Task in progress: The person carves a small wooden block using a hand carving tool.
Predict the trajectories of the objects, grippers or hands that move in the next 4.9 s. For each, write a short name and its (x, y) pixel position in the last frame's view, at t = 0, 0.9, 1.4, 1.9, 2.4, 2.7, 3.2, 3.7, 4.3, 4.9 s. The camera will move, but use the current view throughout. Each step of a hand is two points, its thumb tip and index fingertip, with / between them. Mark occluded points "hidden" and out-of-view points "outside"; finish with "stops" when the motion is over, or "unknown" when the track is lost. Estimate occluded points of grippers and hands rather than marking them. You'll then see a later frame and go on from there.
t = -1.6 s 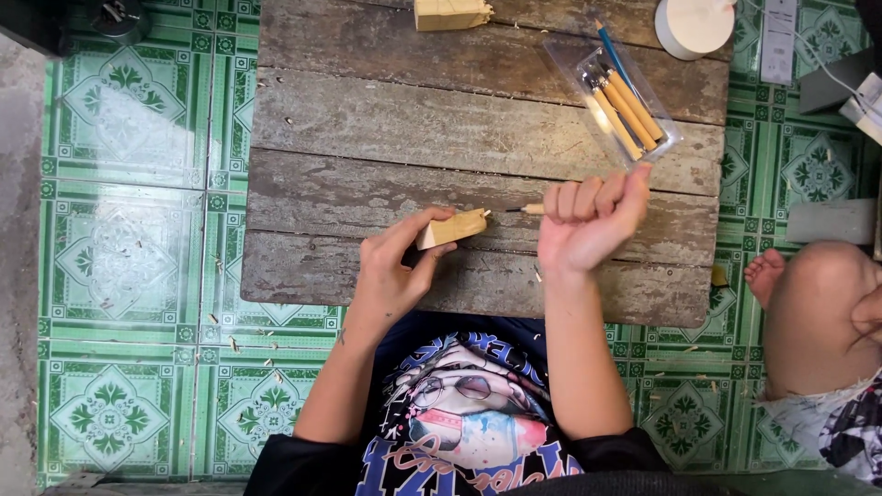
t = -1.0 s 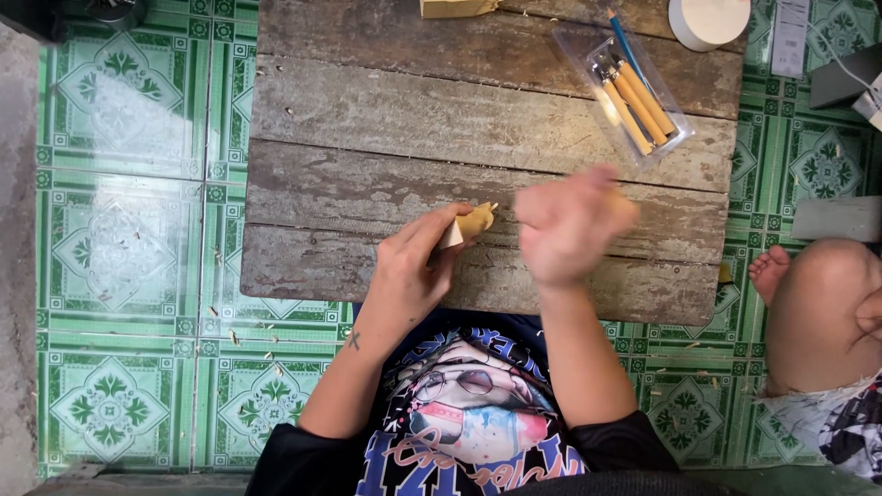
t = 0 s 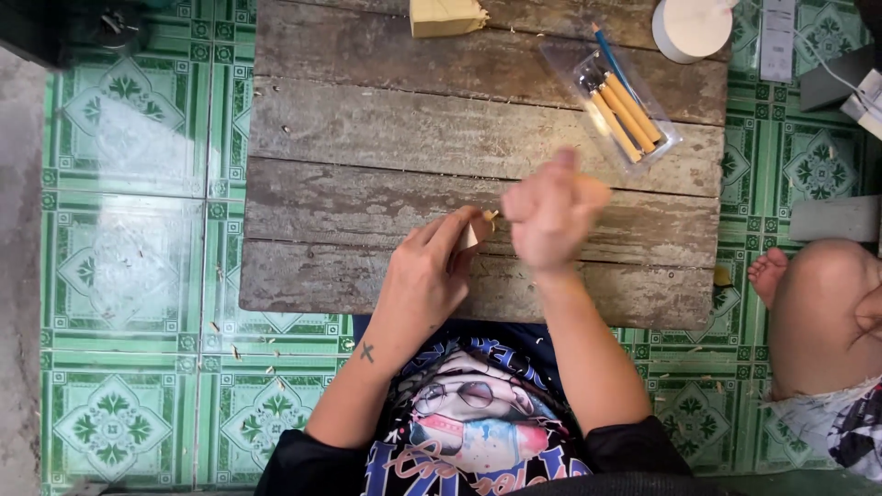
small pale wooden block: (475, 229) (465, 231) (451, 234) (464, 240) (504, 253) (508, 251) (500, 250) stops
wooden-handled carving tool: (531, 205) (525, 212) (573, 208) (586, 237) (567, 264) (559, 261) (523, 257) (514, 256) (513, 255) (508, 250)
left hand: (466, 253)/(480, 211) (462, 250)/(464, 220) (448, 254)/(436, 232) (474, 258)/(462, 211) (514, 284)/(504, 245) (517, 298)/(520, 265) (517, 295)/(523, 265) (512, 296)/(520, 265) (517, 297)/(519, 271) (516, 298)/(523, 274)
right hand: (572, 160)/(533, 222) (581, 168)/(541, 216) (637, 177)/(592, 220) (608, 218)/(581, 240) (577, 282)/(572, 268) (565, 285)/(560, 255) (541, 288)/(521, 245) (526, 288)/(511, 248) (531, 299)/(511, 246) (529, 288)/(504, 245)

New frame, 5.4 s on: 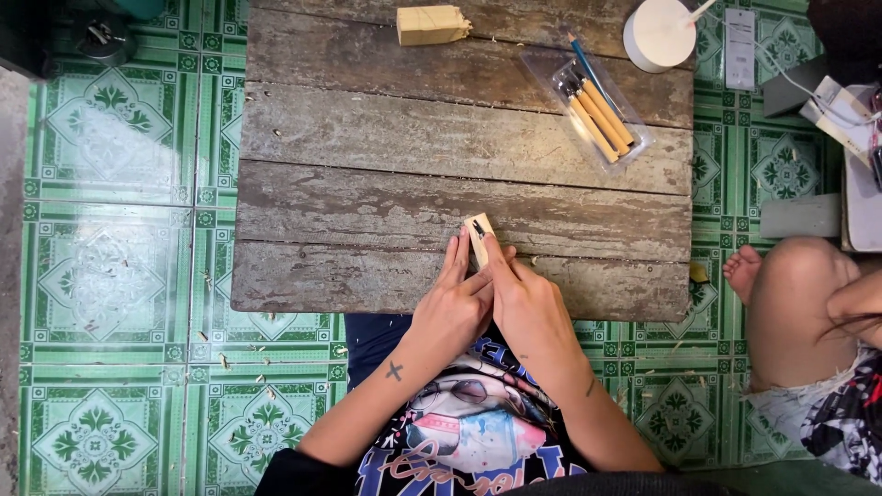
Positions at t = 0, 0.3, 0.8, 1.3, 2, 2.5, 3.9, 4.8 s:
wooden-handled carving tool: (488, 241) (487, 236) (463, 225) (489, 238) (487, 240) (480, 236) (488, 237) (489, 236)
right hand: (502, 277)/(485, 238) (499, 269)/(483, 231) (482, 260)/(459, 227) (502, 270)/(487, 232) (503, 274)/(483, 238) (493, 273)/(479, 234) (503, 268)/(486, 231) (504, 268)/(487, 230)

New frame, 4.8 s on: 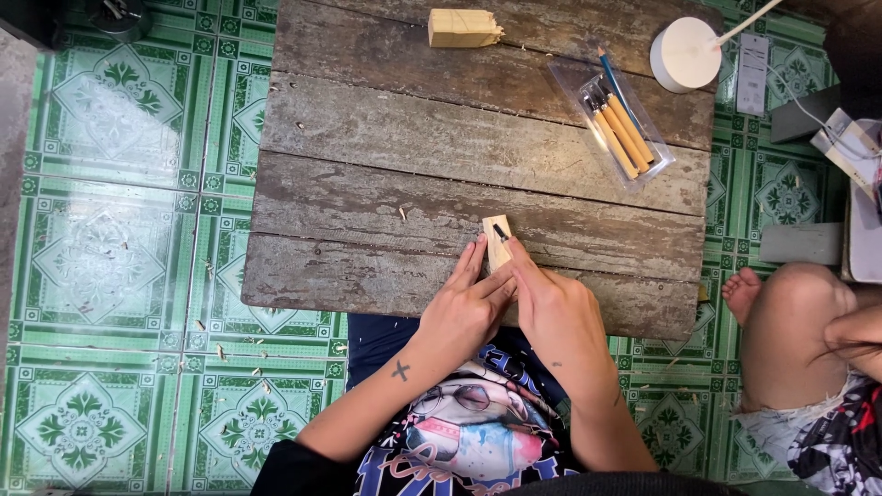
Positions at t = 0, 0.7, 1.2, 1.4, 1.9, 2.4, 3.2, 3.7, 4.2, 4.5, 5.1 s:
small pale wooden block: (499, 251) (495, 250) (499, 248) (502, 247) (502, 248) (501, 249) (498, 245) (503, 247) (512, 257) (516, 265) (537, 258)
wooden-handled carving tool: (509, 245) (503, 240) (528, 241) (537, 259) (526, 273) (525, 274) (514, 268) (524, 246) (580, 253) (585, 249) (592, 233)
left hand: (505, 298)/(520, 276) (501, 302)/(510, 282) (506, 297)/(528, 264) (520, 297)/(529, 265) (507, 299)/(519, 271) (506, 298)/(518, 276) (503, 300)/(506, 286) (505, 299)/(515, 278) (527, 299)/(531, 254) (542, 287)/(521, 230) (514, 285)/(541, 223)
right hand: (522, 277)/(507, 239) (513, 276)/(499, 237) (534, 267)/(524, 221) (537, 279)/(521, 267) (517, 292)/(514, 264) (514, 289)/(510, 269) (500, 274)/(499, 252) (514, 259)/(506, 249) (571, 257)/(570, 249) (587, 257)/(585, 245) (601, 255)/(610, 221)

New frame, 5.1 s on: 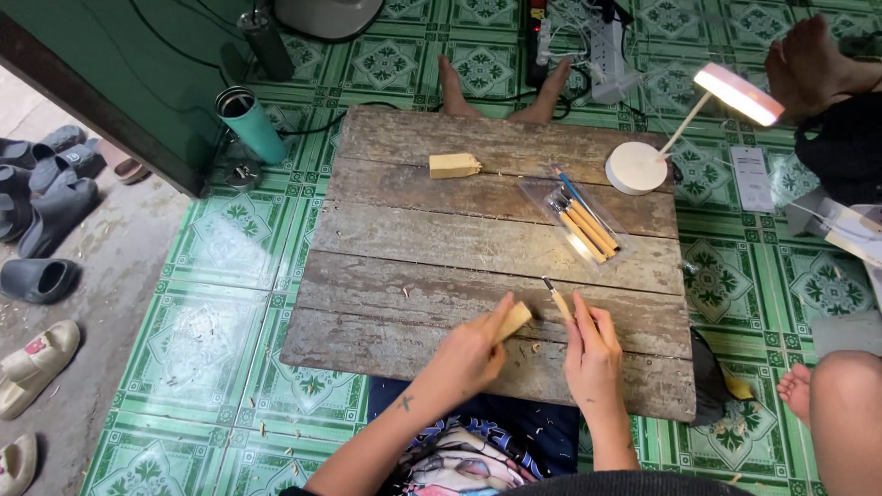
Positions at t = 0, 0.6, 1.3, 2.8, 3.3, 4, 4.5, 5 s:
small pale wooden block: (510, 322) (374, 252) (370, 275) (474, 207) (478, 210) (481, 214) stops
wooden-handled carving tool: (562, 304) (573, 321) (613, 357) (514, 234) (507, 232) stops
left hand: (493, 348)/(509, 292) (388, 261)/(359, 235) (383, 281)/(364, 247) (487, 223)/(489, 185) (502, 221)/(497, 192) stops
right hand: (574, 323)/(575, 293) (570, 331)/(565, 338) (605, 368)/(604, 361) (509, 238)/(509, 226) (506, 237)/(497, 228) (510, 235)/(502, 222) stops

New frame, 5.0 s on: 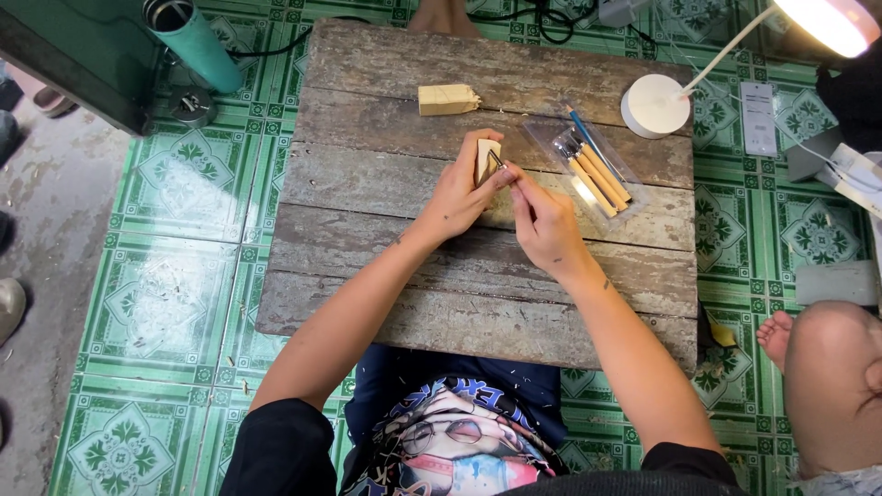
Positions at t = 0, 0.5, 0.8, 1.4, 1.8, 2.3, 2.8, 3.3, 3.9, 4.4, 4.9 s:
wooden-handled carving tool: (511, 178) (511, 173) (509, 179) (508, 180) (509, 176) (509, 174) (511, 173) (512, 175) (526, 162) (515, 173) (509, 177)
left hand: (514, 172)/(501, 142) (487, 158)/(507, 137) (487, 150)/(501, 138) (513, 173)/(494, 148) (513, 166)/(489, 148) (515, 156)/(492, 149) (516, 152)/(492, 155) (512, 152)/(486, 168) (509, 163)/(500, 174) (497, 180)/(479, 145) (497, 179)/(481, 138)
right hand: (515, 191)/(504, 170) (522, 192)/(507, 160) (518, 194)/(505, 159) (518, 198)/(505, 168) (516, 197)/(507, 167) (515, 193)/(510, 163) (519, 192)/(510, 157) (518, 188)/(511, 155) (527, 182)/(523, 153) (518, 191)/(512, 162) (515, 194)/(505, 168)

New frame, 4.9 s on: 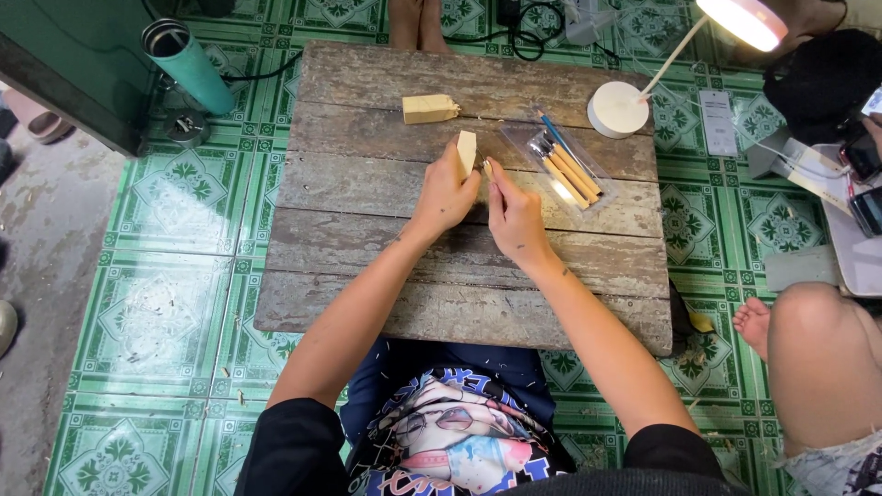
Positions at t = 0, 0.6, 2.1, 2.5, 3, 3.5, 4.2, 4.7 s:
small pale wooden block: (466, 153) (467, 154) (468, 152) (457, 145) (463, 165) (460, 173) (452, 203) (478, 238)
wooden-handled carving tool: (489, 171) (491, 166) (489, 165) (525, 152) (491, 168) (492, 176) (495, 186) (497, 230)
left hand: (479, 174)/(462, 139) (478, 176)/(461, 137) (477, 175)/(463, 140) (473, 156)/(458, 123) (466, 185)/(465, 139) (460, 194)/(459, 159) (461, 233)/(439, 196) (489, 281)/(480, 239)
right hand: (496, 187)/(485, 163) (500, 183)/(491, 159) (494, 183)/(487, 158) (527, 168)/(527, 139) (498, 184)/(491, 160) (496, 189)/(492, 166) (500, 201)/(492, 179) (501, 238)/(492, 221)

